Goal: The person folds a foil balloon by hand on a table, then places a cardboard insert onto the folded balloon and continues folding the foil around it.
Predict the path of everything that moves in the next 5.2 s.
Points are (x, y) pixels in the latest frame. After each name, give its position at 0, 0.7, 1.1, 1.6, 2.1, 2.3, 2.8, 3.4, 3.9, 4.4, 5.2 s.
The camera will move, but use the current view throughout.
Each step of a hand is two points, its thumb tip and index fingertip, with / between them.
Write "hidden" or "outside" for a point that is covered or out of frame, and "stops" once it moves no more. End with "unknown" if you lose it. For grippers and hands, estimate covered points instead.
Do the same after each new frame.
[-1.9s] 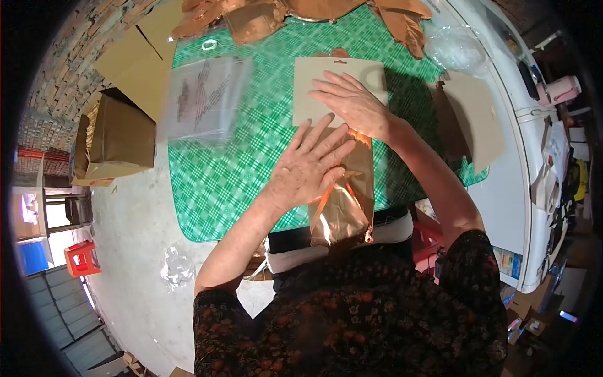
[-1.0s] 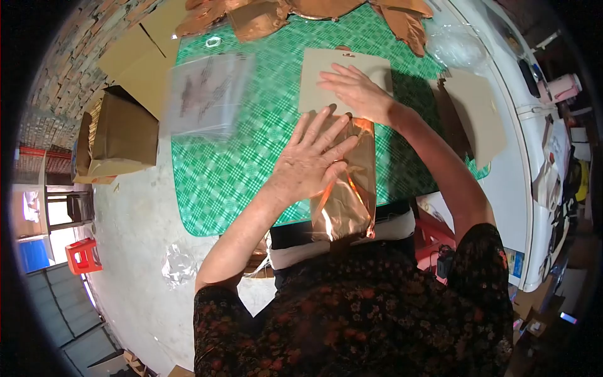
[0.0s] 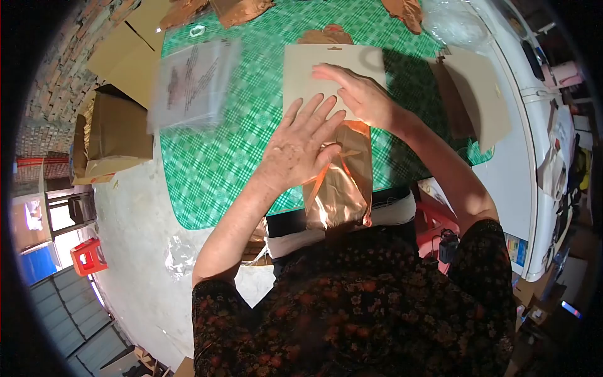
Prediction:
copper foil balloon: (341, 168) (340, 163) (338, 156) (339, 150) (332, 50) (326, 50) (317, 56) (353, 179) (346, 173) (344, 174) (340, 179)
beige cardboard insert with hang slot: (334, 82) (334, 79) (330, 68) (329, 70) (326, 64) (325, 66) (322, 67) (331, 78) (330, 78) (331, 78) (331, 87)
left hand: (338, 148)/(343, 111) (335, 137)/(340, 108) (330, 117)/(340, 99) (321, 105)/(334, 97) (309, 72)/(316, 81) (305, 74)/(309, 86) (316, 79)/(313, 85) (311, 146)/(344, 129) (307, 145)/(343, 132) (316, 145)/(344, 117) (322, 146)/(338, 119)
right hand: (342, 92)/(317, 68) (360, 188)/(343, 167) (354, 205)/(342, 170) (370, 175)/(347, 150) (350, 9)/(342, 21) (362, 22)/(344, 32) (358, 81)/(364, 82) (369, 139)/(359, 120) (366, 138)/(355, 116) (367, 142)/(356, 111) (371, 152)/(363, 119)

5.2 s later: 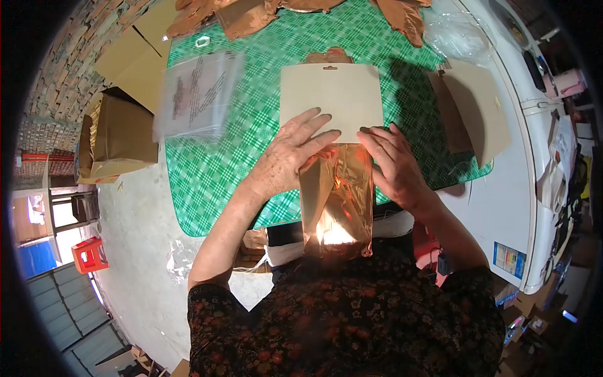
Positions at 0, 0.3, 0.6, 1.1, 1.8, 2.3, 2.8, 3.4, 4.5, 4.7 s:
copper foil balloon: (337, 193) (336, 196) (336, 197) (336, 199) (335, 183) (335, 174) (330, 88) (327, 99) stops
left hand: (321, 161)/(337, 135) (315, 163)/(332, 140) (312, 162)/(324, 142) (308, 166)/(316, 144) (309, 151)/(312, 135) (314, 138)/(309, 127) (313, 119)/(296, 109) (302, 113)/(289, 89) (332, 130)/(323, 92) (350, 144)/(335, 102)
right hand: (369, 167)/(360, 135) (368, 165)/(358, 149) (367, 166)/(357, 148) (365, 165)/(357, 149) (374, 148)/(367, 139) (368, 143)/(364, 132) (355, 123)/(367, 116) (359, 127)/(366, 104) (356, 131)/(358, 112) (355, 129)/(356, 113)

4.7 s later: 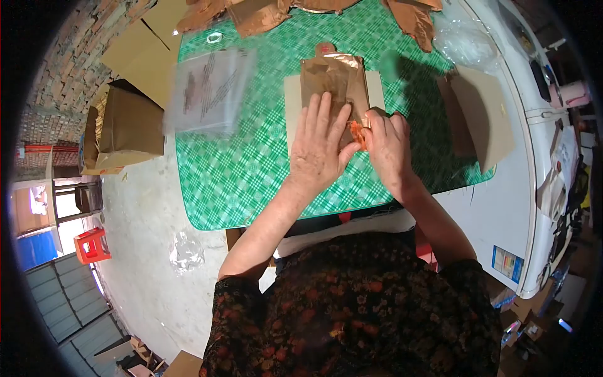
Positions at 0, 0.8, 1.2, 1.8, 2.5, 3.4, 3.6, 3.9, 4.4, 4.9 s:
copper foil balloon: (337, 100) (334, 99) (334, 107) (338, 103) (338, 102) (329, 150) (340, 166) (343, 167) stops
beige cardboard insert with hang slot: (334, 112) (334, 111) (334, 111) (334, 111) (336, 110) (333, 146) (341, 162) stops
right hand: (364, 131)/(366, 115) (348, 96)/(350, 63) (315, 93)/(301, 70) (333, 76)/(346, 56) (335, 60)/(342, 57) (353, 187)/(347, 181) (359, 213)/(356, 210) (358, 214)/(357, 211) (361, 213)/(361, 212) (361, 217)/(352, 199)

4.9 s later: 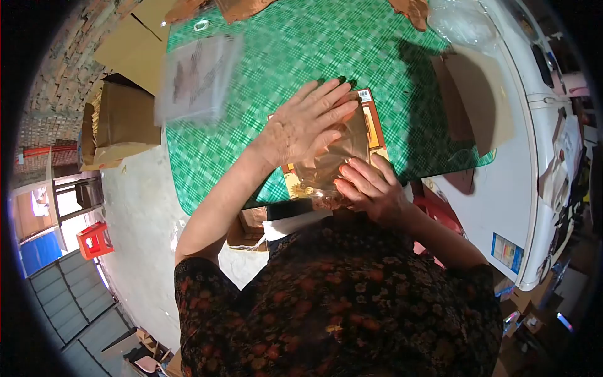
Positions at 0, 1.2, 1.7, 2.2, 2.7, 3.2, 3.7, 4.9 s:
copper foil balloon: (334, 149) (333, 162) (336, 163) (338, 164) (340, 164) (341, 164) (341, 165) (341, 188)
beige cardboard insert with hang slot: (330, 142) (328, 146) (329, 148) (331, 153) (446, 173) (363, 49) (349, 60) (331, 127)
left hand: (341, 137)/(356, 103) (338, 143)/(348, 110) (338, 144)/(351, 112) stops
right hand: (352, 200)/(341, 182) (353, 181)/(352, 140) (381, 183)/(374, 162) (383, 186)/(378, 178) (516, 205)/(519, 192) (427, 43)/(424, 39) (406, 46)/(401, 43) (379, 178)/(366, 169)

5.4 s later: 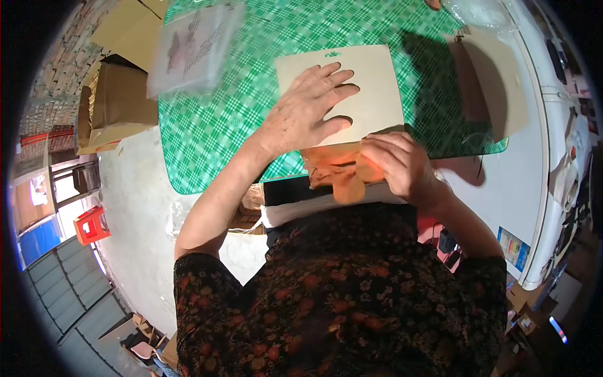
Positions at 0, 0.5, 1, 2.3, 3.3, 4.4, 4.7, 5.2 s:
copper foil balloon: (343, 168) (340, 117) (344, 114) (344, 117) (335, 114) (335, 119) (337, 117) (347, 119)
left hand: (350, 122)/(356, 89) (324, 91)/(327, 61) (327, 109)/(304, 68) (357, 152)/(345, 102) (362, 152)/(337, 116) (360, 149)/(340, 111) (359, 146)/(345, 105) (344, 138)/(341, 98)
right hand: (375, 162)/(366, 146) (367, 109)/(374, 108) (366, 106)/(370, 106) (362, 109)/(366, 111) (346, 91)/(334, 77) (331, 105)/(340, 93) (346, 99)/(346, 75) (353, 155)/(359, 97)

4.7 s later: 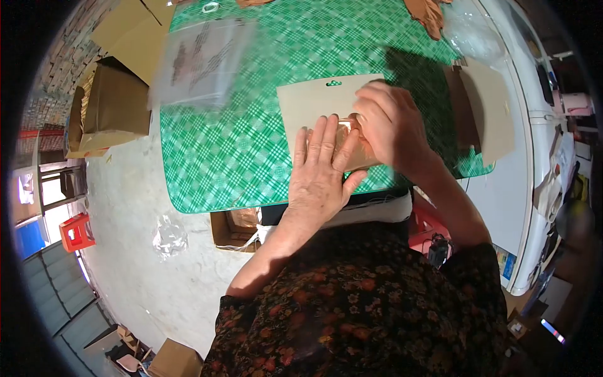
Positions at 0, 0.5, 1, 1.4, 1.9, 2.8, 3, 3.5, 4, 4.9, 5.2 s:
copper foil balloon: (345, 145) (353, 147) (355, 144) (350, 141) (343, 138) (343, 137) (340, 139) (337, 140) (332, 142) (321, 127) (321, 129)
beige cardboard insert with hang slot: (337, 123) (338, 122) (339, 121) (341, 127) (345, 57) (345, 43) stops
left hand: (363, 173)/(352, 133) (349, 165)/(349, 127) (350, 158)/(353, 120) unknown
right hand: (354, 129)/(356, 107) (356, 181)/(365, 126) (361, 171)/(366, 124) (354, 90)/(359, 78) (358, 17)/(361, 13) (348, 191)/(354, 133) (348, 191)/(354, 132) (348, 191)/(353, 132) (350, 187)/(346, 132) (354, 137)/(361, 106) (356, 130)/(359, 106)

